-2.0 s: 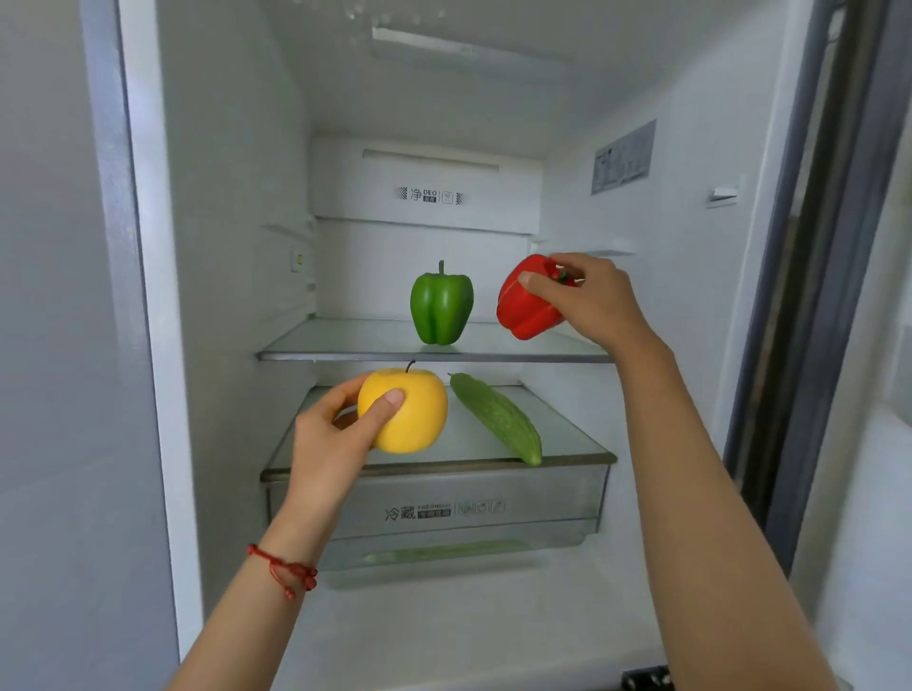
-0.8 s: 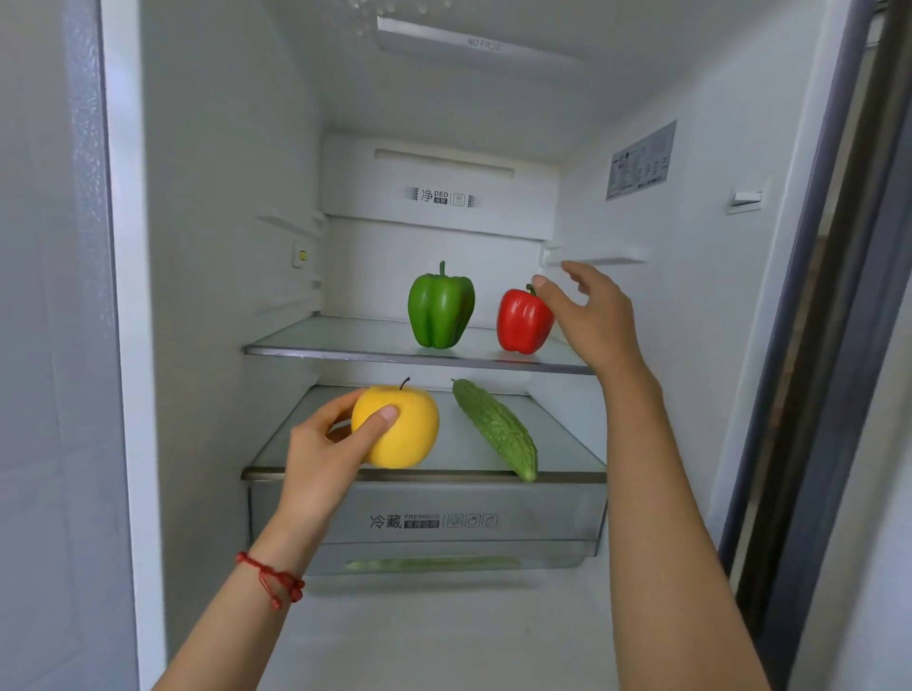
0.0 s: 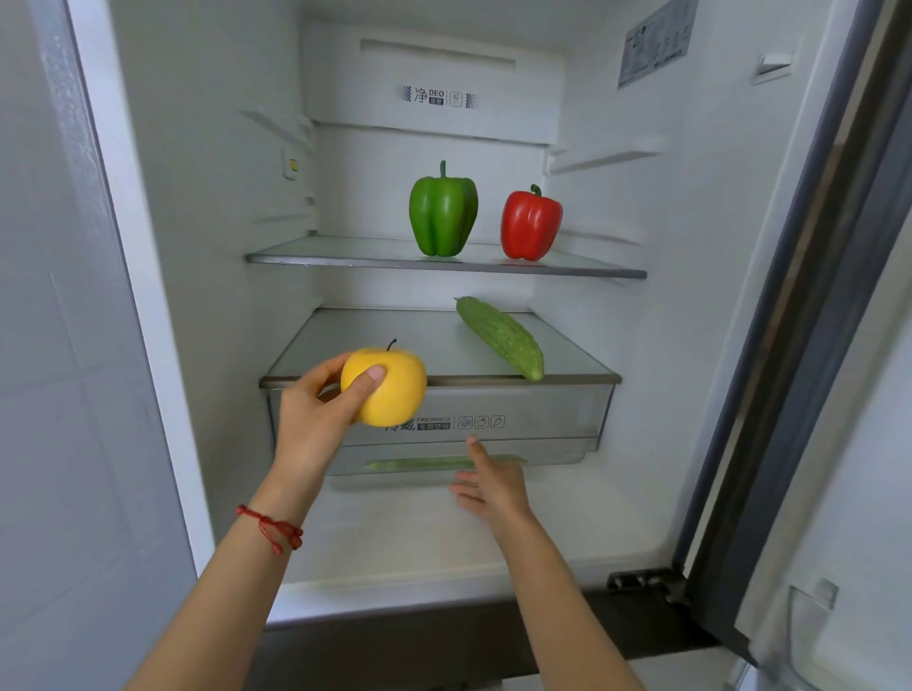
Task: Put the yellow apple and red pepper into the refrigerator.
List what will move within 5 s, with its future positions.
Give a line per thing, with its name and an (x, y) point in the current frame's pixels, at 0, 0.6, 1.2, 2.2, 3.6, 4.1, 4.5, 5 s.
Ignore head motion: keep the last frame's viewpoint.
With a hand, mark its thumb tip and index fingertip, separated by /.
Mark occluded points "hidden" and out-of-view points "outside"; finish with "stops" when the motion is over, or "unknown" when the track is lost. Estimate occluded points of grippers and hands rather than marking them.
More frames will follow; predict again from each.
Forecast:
yellow apple: (383, 386) (380, 391) (368, 394) (410, 462) (432, 469) (432, 469) (432, 469) hidden
clear plastic fridge drawer: (439, 427) (439, 431) (441, 476) (461, 538) (463, 533) (463, 533) (463, 533) hidden
left hand: (375, 367)/(367, 351) (376, 372)/(363, 357) (363, 370)/(352, 350) (427, 440)/(420, 438) (502, 496)/(495, 460) outside/(528, 672) outside unknown
right hand: (463, 434)/(457, 465) (462, 429)/(465, 450) (479, 474)/(473, 497) (514, 540)/(508, 545) (544, 594)/(543, 586) outside outside unknown

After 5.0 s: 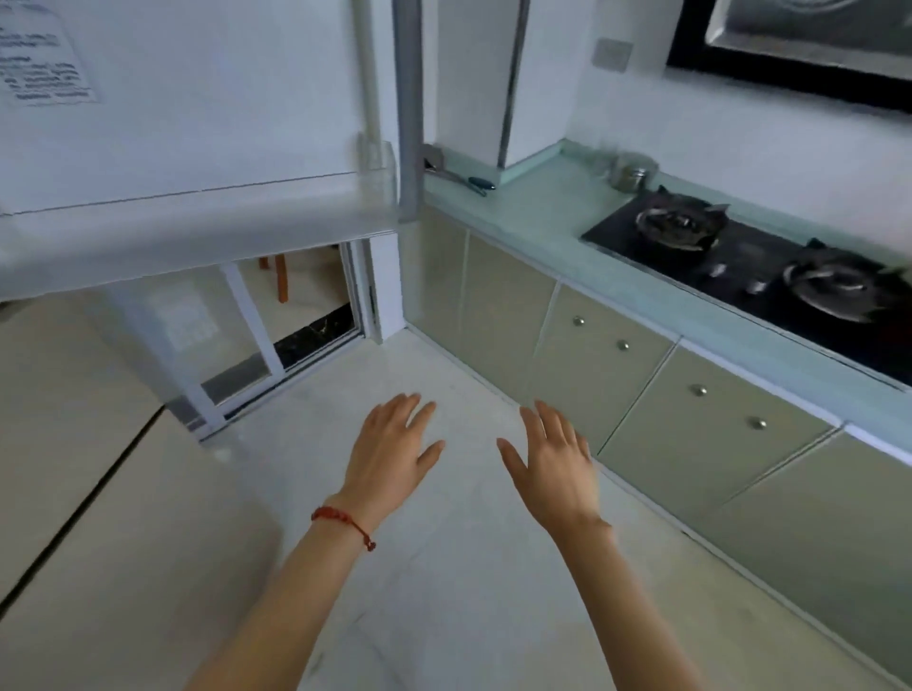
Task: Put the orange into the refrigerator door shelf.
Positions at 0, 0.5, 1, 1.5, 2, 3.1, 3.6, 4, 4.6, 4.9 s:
orange: hidden outside outside outside outside outside outside outside outside (911, 357)
left hand: (436, 449)/(425, 415) (718, 490)/(702, 458) (870, 464)/(868, 435) outside outside outside outside outside outside outside/(887, 343)
right hand: (502, 437)/(525, 409) (797, 528)/(816, 530) outside outside outside outside outside outside outside outside

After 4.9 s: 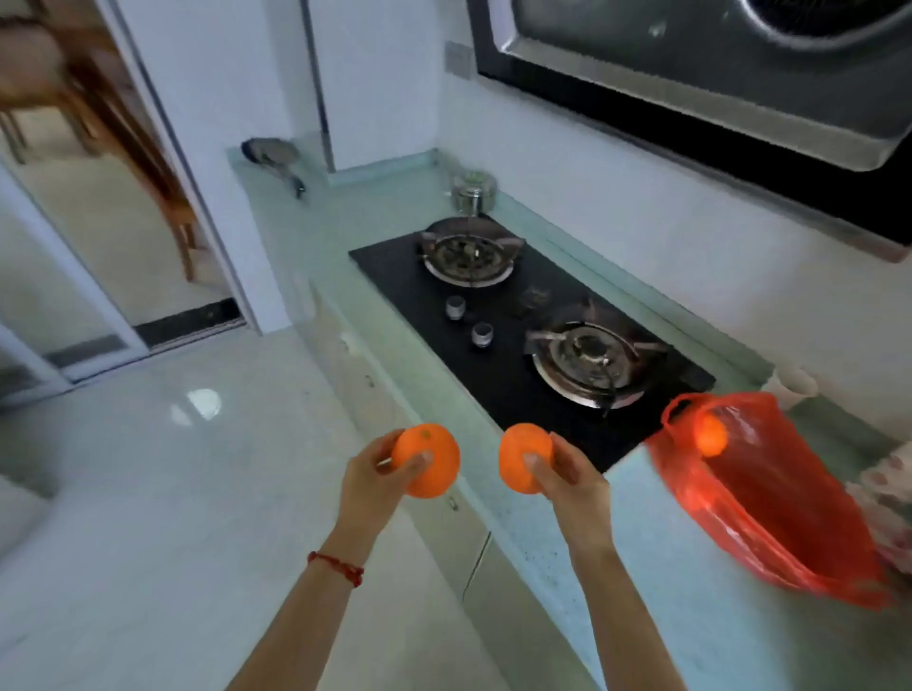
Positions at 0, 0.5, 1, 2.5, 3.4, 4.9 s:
orange: (426, 460) outside outside outside outside outside
orange: (527, 457) (45, 572) outside outside outside outside
left hand: (432, 454)/(414, 435) outside outside outside outside outside
right hand: (525, 456)/(545, 430) (13, 586)/(58, 526) outside outside outside outside

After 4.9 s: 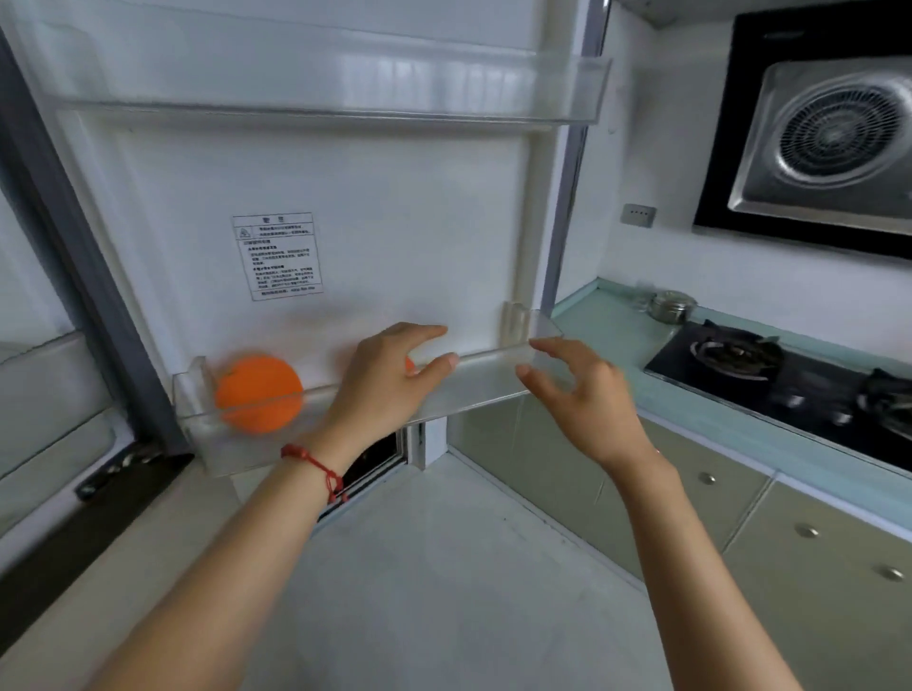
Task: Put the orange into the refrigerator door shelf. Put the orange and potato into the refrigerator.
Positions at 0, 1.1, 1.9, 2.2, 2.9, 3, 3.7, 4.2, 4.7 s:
left hand: (452, 352)/(448, 323) outside outside outside outside outside outside outside outside
right hand: (520, 364)/(527, 337) outside outside outside outside outside outside outside outside

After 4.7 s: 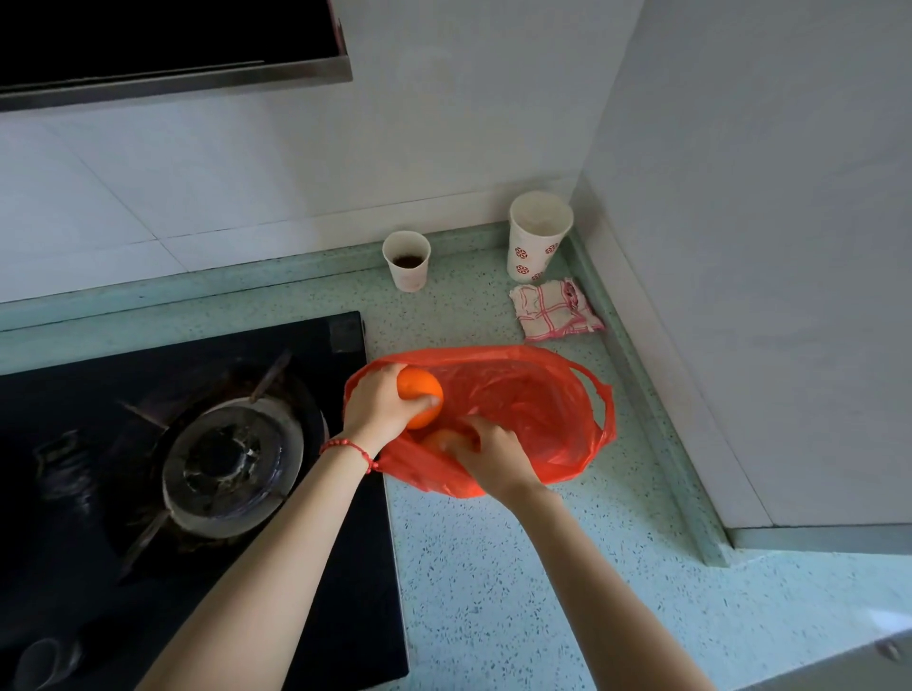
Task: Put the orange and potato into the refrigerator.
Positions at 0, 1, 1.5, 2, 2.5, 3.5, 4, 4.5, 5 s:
orange: (413, 396) (393, 422) (400, 414) (408, 485) (434, 646) hidden hidden hidden hidden
potato: (447, 442) (448, 444) (490, 410) (527, 470) (581, 561) hidden hidden hidden hidden
left hand: (437, 396)/(410, 365) (404, 410)/(384, 385) (403, 401)/(390, 377) (416, 480)/(397, 446) (447, 678)/(402, 595) unknown
right hand: (444, 440)/(451, 417) (431, 448)/(437, 446) (487, 381)/(496, 371) (535, 424)/(536, 412) (572, 510)/(562, 489) unknown

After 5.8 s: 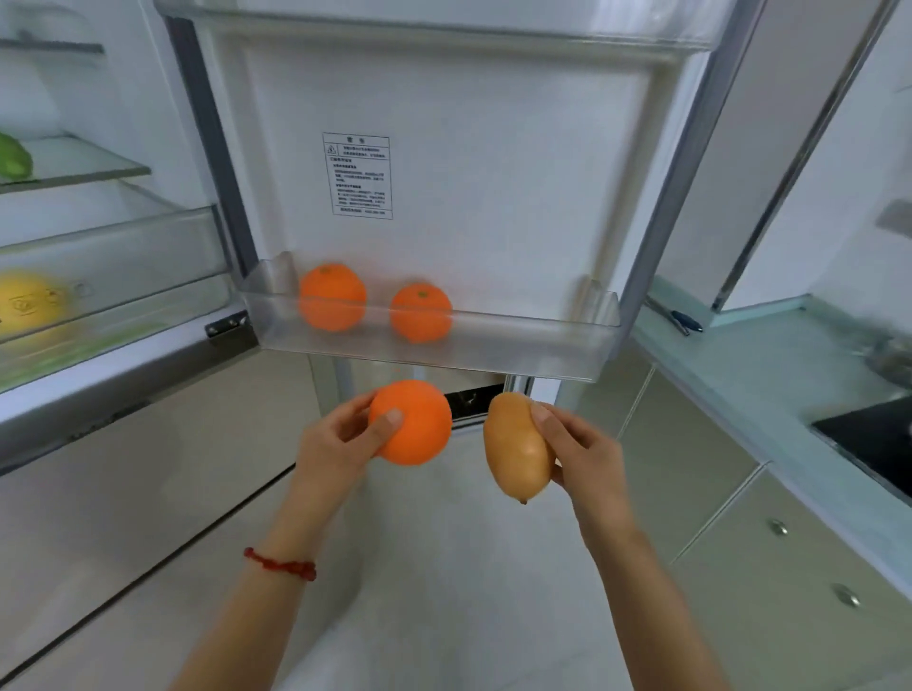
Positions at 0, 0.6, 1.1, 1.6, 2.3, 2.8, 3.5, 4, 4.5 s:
clear plastic fridge drawer: (100, 292) (100, 292) (100, 292) (100, 292) (100, 292) (100, 292) outside outside outside
orange: (410, 422) (513, 250) (506, 309) (506, 308) (506, 308) hidden hidden hidden hidden
potato: (519, 447) (575, 413) (579, 414) (520, 415) (283, 406) (57, 268) (61, 203) (120, 253) (152, 277)
left hand: (404, 415)/(389, 388) (522, 235)/(513, 220) (527, 303)/(514, 285) (474, 244)/(469, 223) (79, 353)/(66, 335) outside outside outside outside
right hand: (533, 409)/(530, 402) (602, 380)/(591, 374) (605, 381)/(594, 375) (541, 377)/(526, 373) (287, 361)/(280, 364) (63, 216)/(62, 226) (2, 162)/(56, 176) (60, 241)/(108, 238) (102, 269)/(142, 262)

